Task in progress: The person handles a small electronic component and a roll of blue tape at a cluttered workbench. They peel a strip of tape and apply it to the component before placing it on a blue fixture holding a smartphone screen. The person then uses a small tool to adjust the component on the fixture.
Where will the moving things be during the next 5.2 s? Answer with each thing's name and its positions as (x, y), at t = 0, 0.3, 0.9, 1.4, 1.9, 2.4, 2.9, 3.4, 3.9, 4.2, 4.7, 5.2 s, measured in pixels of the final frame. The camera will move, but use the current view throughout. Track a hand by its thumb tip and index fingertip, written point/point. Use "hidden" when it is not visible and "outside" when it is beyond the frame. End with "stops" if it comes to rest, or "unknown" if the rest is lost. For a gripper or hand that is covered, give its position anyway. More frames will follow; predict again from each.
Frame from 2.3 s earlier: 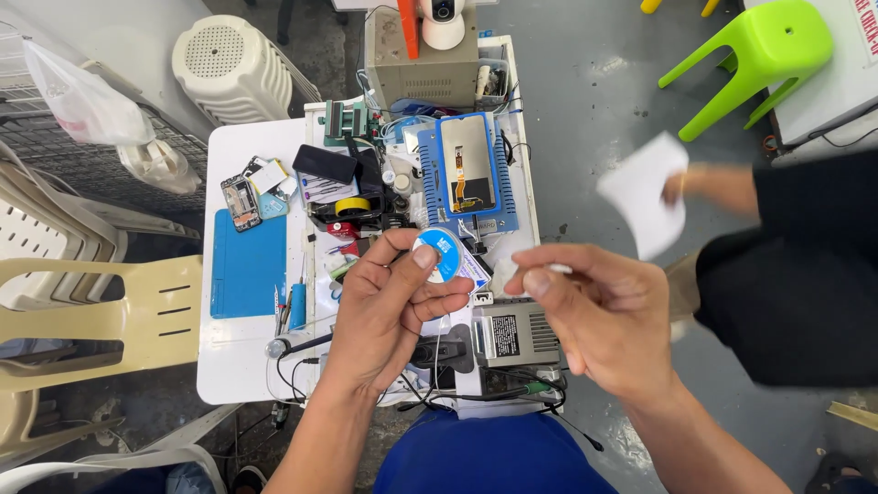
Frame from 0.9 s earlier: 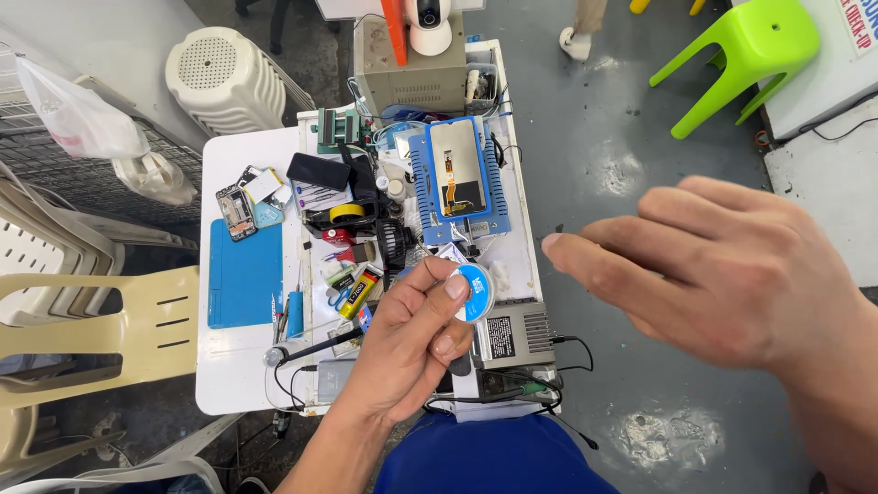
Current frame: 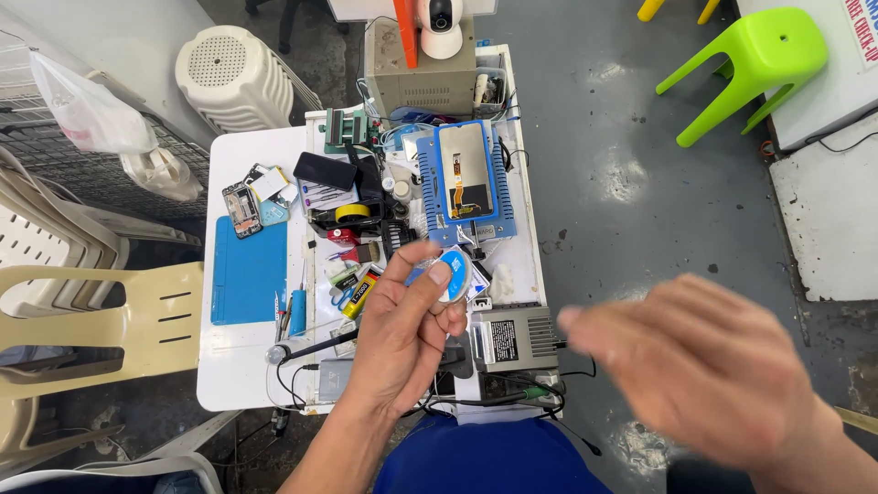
small round spool with blue label: (451, 274) (460, 282) (459, 291) (435, 291) (450, 350) (454, 357) hidden hidden hidden hidden hidden hidden
thin white stick: hidden (686, 235) (683, 163) (667, 181) (649, 230) (635, 269) (623, 302) (616, 305) (611, 305) (612, 307) (602, 313) (586, 309)
left hand: (443, 271)/(440, 257) (449, 275)/(453, 265) (445, 283)/(452, 282) (429, 292)/(433, 279) (441, 347)/(451, 359) (451, 355)/(454, 337) (494, 256)/(466, 201) (525, 244)/(472, 169) (525, 246)/(475, 170) (523, 244)/(476, 169) (495, 220)/(443, 156) (491, 224)/(457, 148)
right hand: (603, 335)/(572, 328) (646, 241)/(637, 230) (661, 165)/(639, 167) (682, 169)/(660, 184) (702, 246)/(697, 273) (713, 274)/(693, 289) (612, 306)/(594, 315) (602, 308)/(584, 320) (597, 308)/(580, 322) (599, 312)/(583, 324) (590, 318)/(572, 329) (572, 312)/(558, 323)

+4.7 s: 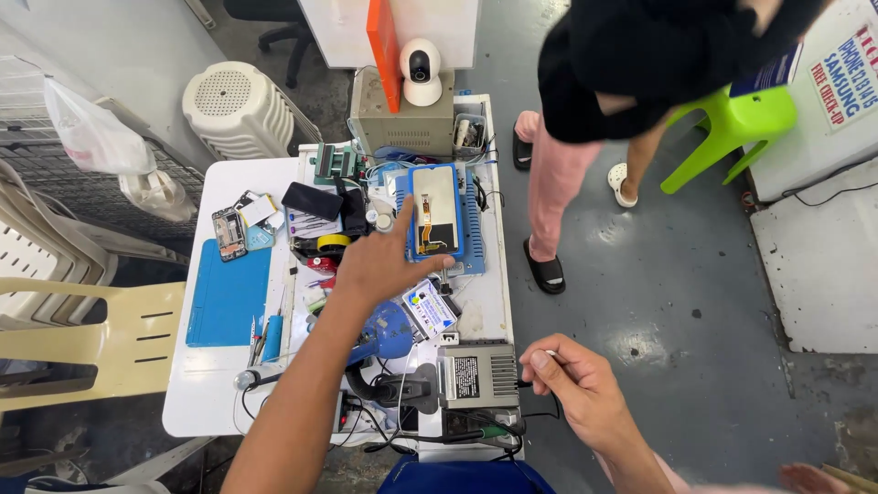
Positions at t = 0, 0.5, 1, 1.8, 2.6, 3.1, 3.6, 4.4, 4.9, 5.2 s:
small round spool with blue label: hidden hidden hidden (353, 274) (357, 340) (372, 359) (392, 380) (421, 395) (409, 398) (411, 397)
thin white stick: (550, 353) (535, 348) (520, 343) (573, 304) (642, 299) (692, 268) (666, 224) (628, 279) hidden hidden
left hand: (453, 258)/(412, 195) (451, 262)/(426, 188) (445, 247)/(425, 182) (362, 274)/(382, 268) (364, 352)/(378, 324) (380, 365)/(394, 343) (393, 381)/(421, 354) (421, 400)/(425, 387) (433, 394)/(433, 394) (434, 390)/(442, 380)
right hand: (538, 357)/(521, 367) (522, 351)/(509, 361) (508, 346)/(495, 359) (561, 307)/(545, 309) (623, 296)/(613, 292) (668, 265)/(657, 261) (636, 221)/(626, 218) (607, 287)/(594, 291) (612, 307)/(598, 315) (620, 307)/(579, 288)

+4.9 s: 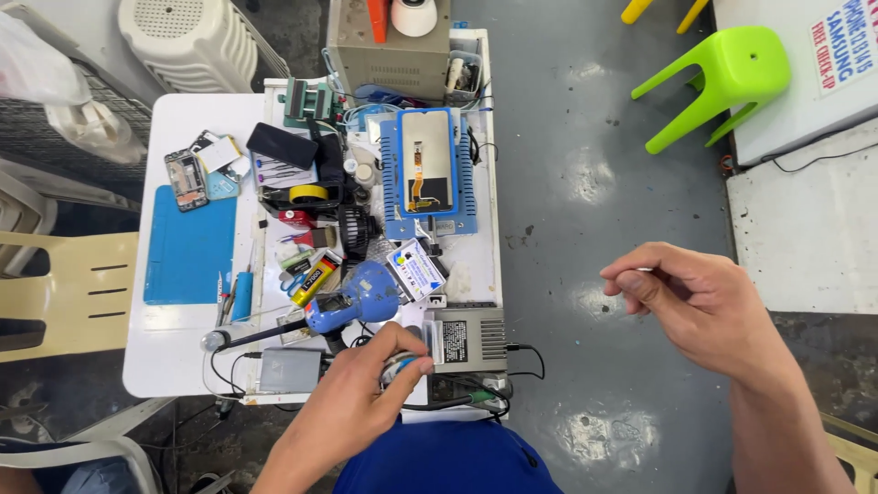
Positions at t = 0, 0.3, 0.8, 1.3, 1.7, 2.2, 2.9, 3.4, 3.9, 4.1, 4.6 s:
small round spool with blue label: (399, 368) (402, 367) (387, 339) (330, 166) (345, 124) (348, 127) (345, 124) stops
left hand: (427, 365)/(425, 363) (428, 361)/(435, 348) (416, 333)/(416, 336) (361, 157)/(360, 165) (370, 113)/(368, 122) (374, 118)/(372, 128) (370, 116)/(369, 126) (364, 113)/(369, 121) (367, 114)/(372, 123) (368, 112)/(373, 121) (367, 117)/(364, 115)
right hand: (628, 275)/(609, 283) (634, 275)/(592, 253) (616, 261)/(565, 247) (520, 109)/(517, 129) (510, 79)/(503, 100) stops

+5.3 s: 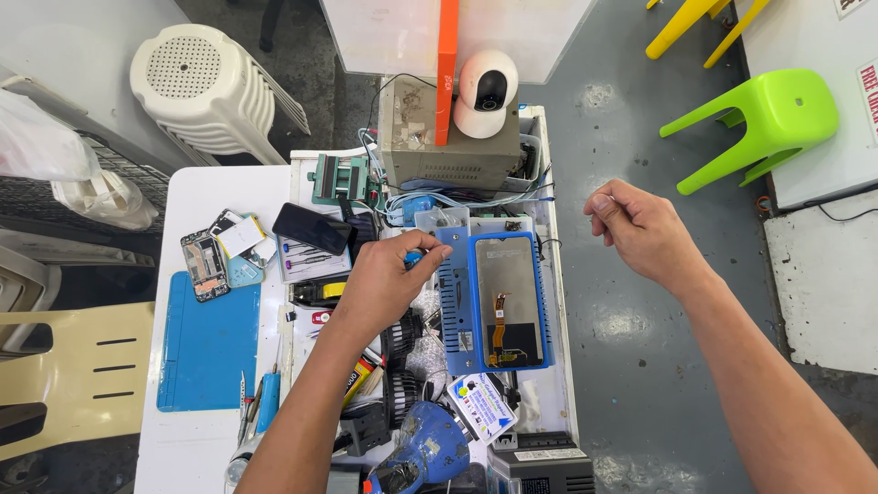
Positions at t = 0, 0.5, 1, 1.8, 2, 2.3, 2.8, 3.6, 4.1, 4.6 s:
small round spool with blue label: (413, 258) (414, 266) (412, 269) (420, 233) (421, 235) (421, 241) (419, 242) (419, 244) (419, 247) (417, 255)
thin white stick: (610, 198) (599, 194) (602, 194) (631, 232) (630, 237) (629, 235) (627, 235) (621, 235) stops
left hand: (439, 251)/(445, 257) (438, 264)/(445, 265) (436, 263)/(444, 262) (448, 225)/(451, 226) (450, 226)/(454, 227) (449, 233)/(453, 235) (448, 236)/(451, 238) (446, 236)/(450, 239) (442, 241)/(447, 243) (443, 248)/(448, 250)
right hand: (598, 194)/(590, 221) (589, 193)/(585, 220) (592, 190)/(587, 218) (618, 224)/(606, 252) (620, 232)/(606, 259) (617, 230)/(604, 258) (617, 230)/(605, 257) (611, 232)/(599, 258) stops

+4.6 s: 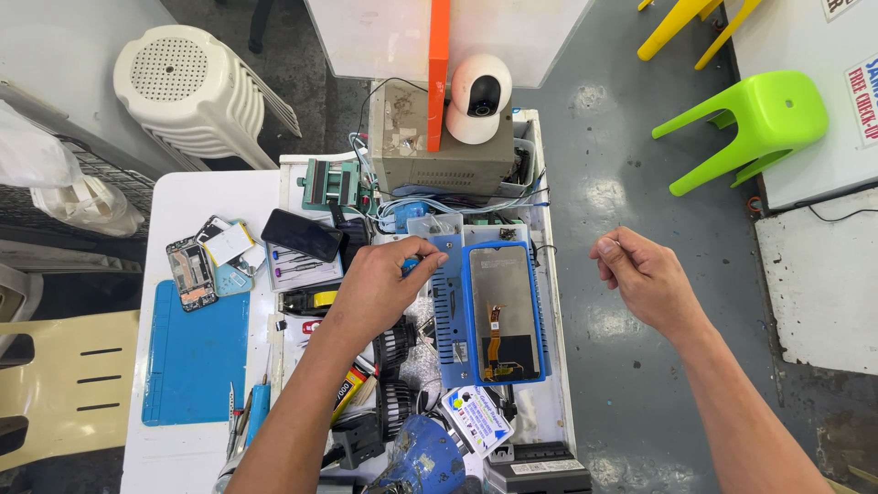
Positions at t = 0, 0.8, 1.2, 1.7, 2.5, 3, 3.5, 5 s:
small round spool with blue label: (410, 265) (403, 278) (395, 284) (392, 278) (391, 282) (396, 293) (406, 307) hidden
thin white stick: (616, 243) (601, 234) (593, 234) (600, 221) (596, 207) (590, 199) (580, 196) (558, 199)
left hand: (437, 258)/(442, 260) (431, 273)/(440, 273) (426, 278)/(435, 279) (420, 267)/(420, 268) (420, 272)/(418, 275) (425, 286)/(426, 282) (432, 297)/(435, 293) (456, 339)/(454, 341)
right hand: (605, 240)/(596, 267) (591, 232)/(584, 258) (582, 232)/(576, 258) (586, 222)/(580, 247) (582, 207)/(577, 232) (579, 200)/(572, 223) (570, 198)/(566, 222) (548, 201)/(547, 226)

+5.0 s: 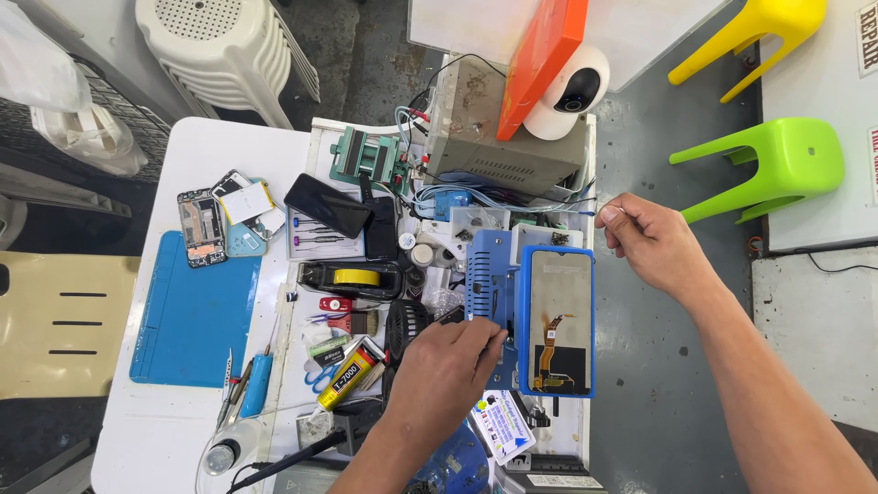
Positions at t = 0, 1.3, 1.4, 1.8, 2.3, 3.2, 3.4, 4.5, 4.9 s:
thin white stick: (620, 209) (633, 210) (636, 209) (640, 227) (659, 237) (671, 243) (664, 244) (645, 229) (641, 235)
left hand: (501, 339)/(496, 341) (497, 341)/(490, 342) (496, 340)/(489, 344) (493, 335)/(486, 340) (498, 318)/(489, 321) (494, 308)/(485, 313) (493, 306)/(484, 312) (507, 330)/(499, 341) (501, 330)/(494, 332)
right hand: (610, 210)/(601, 235) (623, 212)/(615, 233) (625, 213)/(618, 234) (629, 228)/(621, 253) (648, 235)/(636, 260) (657, 240)/(648, 266) (651, 244)/(640, 269) (636, 230)/(627, 255) (632, 235)/(623, 260)

